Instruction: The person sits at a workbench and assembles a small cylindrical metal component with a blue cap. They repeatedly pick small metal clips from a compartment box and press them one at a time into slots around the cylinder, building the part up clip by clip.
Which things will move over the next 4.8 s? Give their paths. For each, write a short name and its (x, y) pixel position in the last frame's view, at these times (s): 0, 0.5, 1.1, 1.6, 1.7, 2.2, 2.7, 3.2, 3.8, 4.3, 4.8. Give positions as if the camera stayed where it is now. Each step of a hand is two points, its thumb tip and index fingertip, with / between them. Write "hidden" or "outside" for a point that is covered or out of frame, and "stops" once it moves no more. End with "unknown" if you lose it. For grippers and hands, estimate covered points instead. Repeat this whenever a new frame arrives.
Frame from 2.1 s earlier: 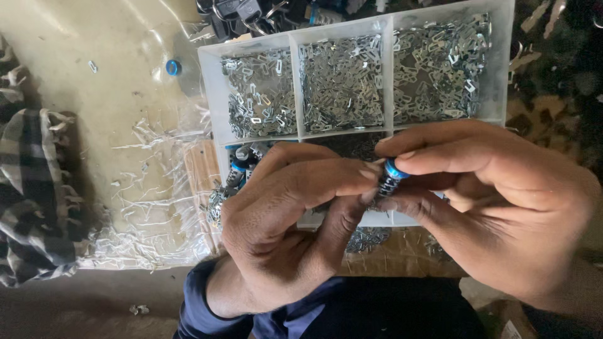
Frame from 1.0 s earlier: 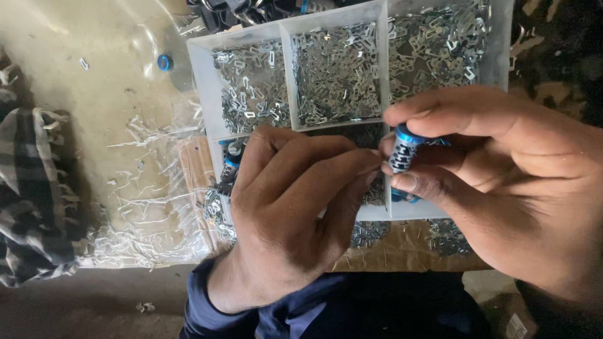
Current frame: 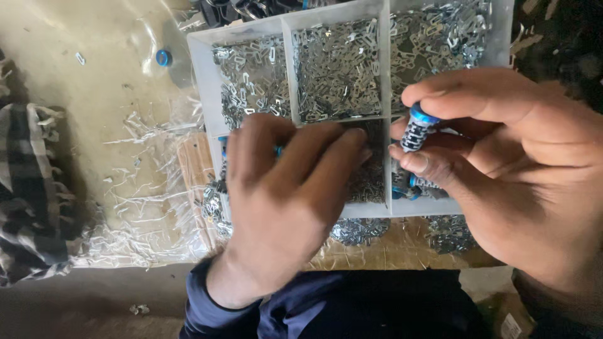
blue-capped slotted lock cylinder: (417, 128) (406, 144) (398, 167) (383, 182) (380, 184) (420, 126) (397, 160) (397, 139) (477, 277) (422, 280) (435, 289)
left hand: (360, 161)/(353, 137) (383, 174)/(368, 163) (376, 180)/(367, 170) (389, 201)/(359, 182) (378, 208)/(352, 189) (372, 158)/(349, 153) (377, 179)/(363, 165) (356, 174)/(352, 161) outside (527, 55)/(548, 42) (260, 309)/(266, 322)
right hand: (421, 149)/(429, 101) (418, 173)/(421, 128) (406, 195)/(412, 154) (393, 186)/(386, 170) (399, 190)/(389, 175) (419, 159)/(427, 105) (410, 189)/(417, 148) (413, 156)/(419, 120) (463, 298)/(492, 269) (417, 296)/(432, 276) (425, 302)/(445, 282)

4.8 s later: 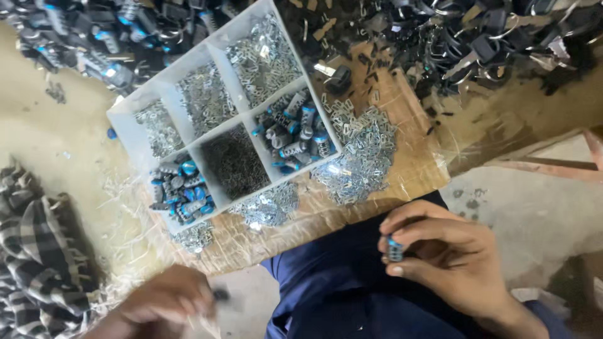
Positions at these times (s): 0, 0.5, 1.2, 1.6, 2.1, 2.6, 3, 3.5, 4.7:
blue-capped slotted lock cylinder: (395, 250) (453, 219) (457, 188) (411, 260) (338, 294) (345, 301) (357, 278) (359, 316) (344, 284)
black-headed keys on a ring: (217, 301) (296, 249) (391, 186) stops
left hand: (199, 290)/(205, 298) (347, 292)/(355, 278) (327, 249)/(333, 231) (297, 277)/(302, 260) (273, 263)/(239, 238) (265, 272)/(258, 268) (336, 292)/(327, 287) (339, 318)/(326, 310) (329, 297)/(327, 292)
right hand: (395, 266)/(397, 239) (451, 247)/(460, 206) (454, 221)/(475, 184) (413, 279)/(412, 234) (341, 315)/(331, 281) (349, 317)/(339, 283) (369, 295)/(357, 261) (367, 320)/(349, 302) (356, 304)/(345, 278)

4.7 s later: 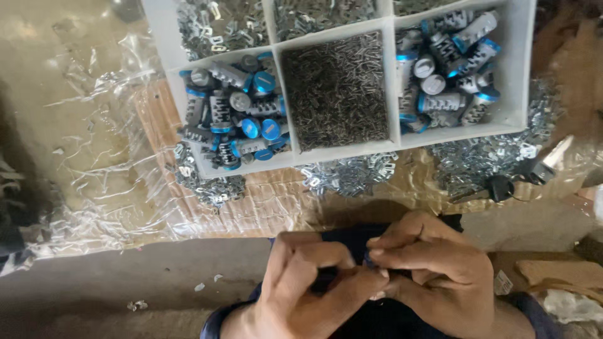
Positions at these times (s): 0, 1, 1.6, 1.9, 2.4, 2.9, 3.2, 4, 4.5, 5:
blue-capped slotted lock cylinder: (372, 266) (364, 274) (379, 267) (373, 264) (361, 283) (395, 271) (364, 282) (403, 270) (382, 298) (454, 277)
left hand: (359, 280)/(367, 277) (319, 241)/(281, 196) (366, 292)/(364, 283) (364, 291)/(372, 287) (288, 254)/(285, 235) (395, 280)/(398, 276) (367, 311)/(369, 297) (358, 268)/(356, 257) (378, 319)/(383, 305) (390, 233)/(395, 222)
right hand: (380, 288)/(378, 262) (362, 299)/(362, 262) (389, 281)/(384, 245) (387, 283)/(379, 253) (372, 296)/(367, 262) (402, 292)/(404, 256) (374, 304)/(368, 285) (412, 298)/(412, 250) (391, 310)/(383, 285) (455, 298)/(459, 258)

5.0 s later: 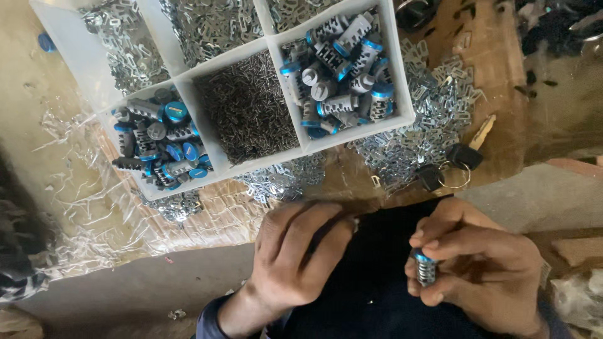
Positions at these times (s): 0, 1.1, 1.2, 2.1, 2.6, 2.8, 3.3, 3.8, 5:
blue-capped slotted lock cylinder: (425, 267) (549, 223) (544, 222) (336, 258) (248, 145) hidden hidden hidden hidden
black-headed keys on a ring: (449, 170) (449, 170) (449, 170) (269, 278) (193, 264) hidden hidden hidden hidden
blue-capped slotted lock cylinder: hidden hidden hidden hidden hidden hidden (271, 15) (329, 53) (305, 106)
right hand: (429, 289)/(428, 248) (524, 252)/(511, 235) (533, 251)/(518, 232) (354, 258)/(346, 247) (376, 239)/(377, 166) (369, 116)/(364, 79) (278, 30)/outside (347, 65)/(326, 21) (323, 130)/(302, 81)

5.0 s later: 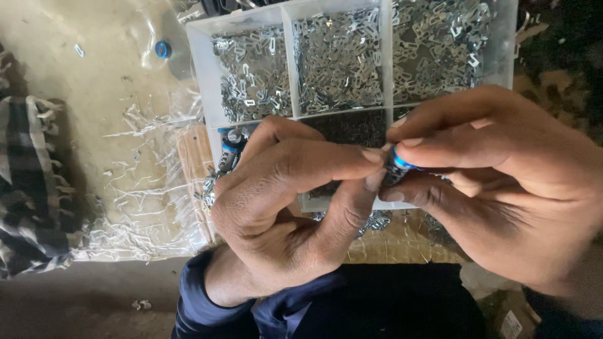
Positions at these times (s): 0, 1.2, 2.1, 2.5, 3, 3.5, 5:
blue-capped slotted lock cylinder: (398, 165) (389, 175) (401, 165) (399, 169) (399, 169) (400, 170) (382, 144)
left hand: (373, 173)/(365, 162) (388, 171)/(355, 157) (368, 176)/(343, 164) (369, 176)/(342, 156) (362, 179)/(326, 176) (361, 179)/(326, 167) (338, 129)/(313, 105)
right hand: (405, 187)/(407, 147) (401, 186)/(399, 148) (399, 192)/(412, 142) (398, 197)/(407, 151) (399, 196)/(408, 147) (400, 198)/(408, 150) (349, 151)/(339, 93)

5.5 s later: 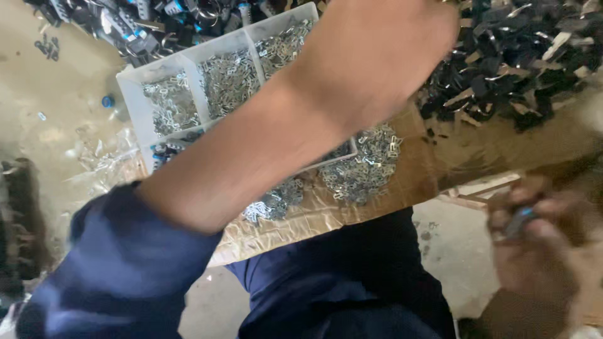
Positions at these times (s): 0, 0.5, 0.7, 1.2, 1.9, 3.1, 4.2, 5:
blue-capped slotted lock cylinder: (519, 222) (412, 261) (403, 264) (570, 253) (490, 218) (357, 288) (367, 289) (330, 324)
black-headed keys on a ring: hidden hidden (304, 199) (434, 181) (402, 188) stops
left hand: (428, 34)/(426, 32) (402, 53)/(394, 45) (293, 213)/(285, 205) (404, 239)/(410, 220) (294, 264)/(301, 253) (333, 286)/(328, 276) (332, 288)/(331, 274) (314, 319)/(307, 289)
right hand: (524, 223)/(529, 214) (422, 264)/(422, 251) (415, 265)/(412, 252) (541, 245)/(548, 231) (490, 225)/(501, 197) (366, 307)/(362, 267) (376, 306)/(370, 267) outside/(323, 319)

